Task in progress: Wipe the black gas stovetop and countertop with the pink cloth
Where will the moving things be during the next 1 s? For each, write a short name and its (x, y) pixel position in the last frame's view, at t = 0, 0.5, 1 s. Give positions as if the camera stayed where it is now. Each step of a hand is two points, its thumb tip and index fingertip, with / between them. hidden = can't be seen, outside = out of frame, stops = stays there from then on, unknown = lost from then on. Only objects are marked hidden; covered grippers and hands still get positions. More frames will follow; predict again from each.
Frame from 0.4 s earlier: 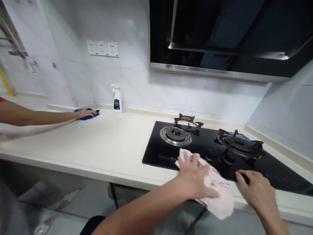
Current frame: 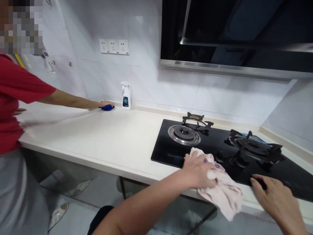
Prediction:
pink cloth: (216, 183) (138, 163) (139, 163)
left hand: (218, 187)/(217, 171) (136, 161)/(141, 156) (148, 160)/(151, 151)

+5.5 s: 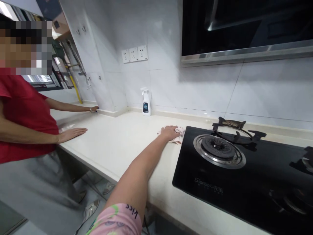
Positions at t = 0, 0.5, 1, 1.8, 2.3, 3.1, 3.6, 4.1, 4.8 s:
pink cloth: (176, 134) (146, 145) (163, 194) (160, 216) outside outside hidden hidden (275, 223)
left hand: (177, 133)/(175, 129) (151, 144)/(149, 137) (168, 196)/(173, 173) (172, 228)/(168, 194) outside/(241, 227) (175, 184)/(176, 173) stops

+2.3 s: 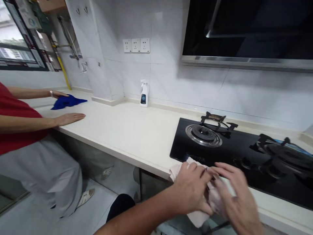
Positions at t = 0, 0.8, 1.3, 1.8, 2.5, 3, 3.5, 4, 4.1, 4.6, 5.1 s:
pink cloth: (202, 193) (245, 198) hidden hidden (233, 173) (229, 163) (179, 147) (202, 173) (225, 181) outside (226, 178)
left hand: (218, 214)/(214, 174) (172, 156)/(172, 150) (173, 157)/(172, 150) (174, 157)/(171, 149) (173, 156)/(172, 150) (172, 157)/(173, 151) (170, 151)/(169, 138) (169, 150)/(171, 146) (170, 151)/(171, 147) (172, 154)/(171, 148) (174, 155)/(173, 147)
right hand: (215, 179)/(211, 169) (247, 198)/(256, 188) unknown

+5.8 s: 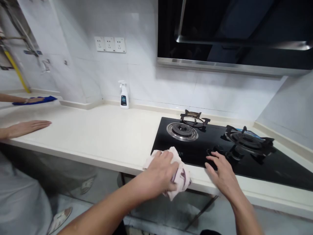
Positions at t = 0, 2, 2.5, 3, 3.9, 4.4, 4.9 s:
pink cloth: (172, 172) (151, 139) (116, 136) (75, 157) (108, 169) (102, 162) (138, 172)
left hand: (177, 186)/(176, 169) (156, 131)/(154, 128) (119, 130)/(118, 126) (81, 152)/(84, 142) (112, 176)/(113, 157) (92, 170)/(94, 150) (122, 169)/(127, 150)

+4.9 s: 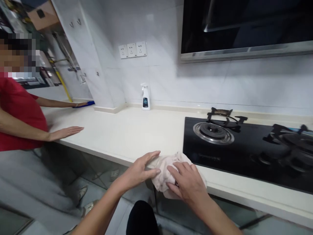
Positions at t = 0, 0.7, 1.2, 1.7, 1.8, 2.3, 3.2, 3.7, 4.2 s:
pink cloth: (172, 174) (291, 202) outside outside outside (235, 159) (187, 131) (196, 138) (241, 139)
left hand: (158, 171)/(160, 152) (185, 163)/(184, 154) (187, 163)/(183, 154) (188, 164)/(184, 154) (188, 164)/(185, 154) (187, 164)/(185, 155) (185, 168)/(187, 157) (195, 147)/(190, 130) (206, 158)/(200, 142)
right hand: (168, 183)/(168, 169) (308, 197)/(305, 193) outside outside outside (228, 150)/(228, 144) (184, 127)/(186, 124) (188, 136)/(187, 133) (244, 131)/(246, 127)

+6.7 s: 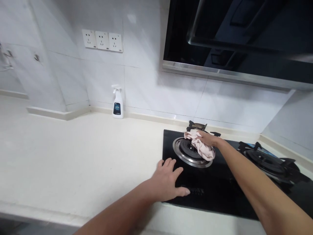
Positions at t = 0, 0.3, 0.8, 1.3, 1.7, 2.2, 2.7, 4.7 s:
pink cloth: (201, 144) (206, 156) (189, 166) (171, 153) (200, 185) (186, 155) (183, 144) hidden
left hand: (190, 194)/(183, 169) (191, 193)/(184, 170) (190, 194)/(183, 172) (177, 161)/(172, 147) (176, 155)/(171, 147) (171, 150)/(166, 143) (170, 150)/(167, 146) (184, 169)/(181, 164)
right hand: (197, 140)/(196, 137) (203, 147)/(203, 145) (185, 157)/(184, 151) (168, 148)/(169, 143) (190, 167)/(187, 161) (190, 147)/(187, 138) (168, 137)/(173, 134) unknown

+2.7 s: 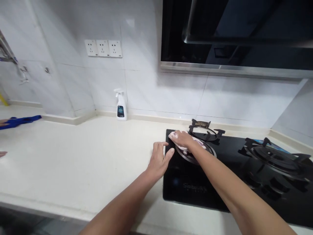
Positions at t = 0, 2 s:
left hand: (171, 149)/(168, 145) (186, 167)/(183, 162)

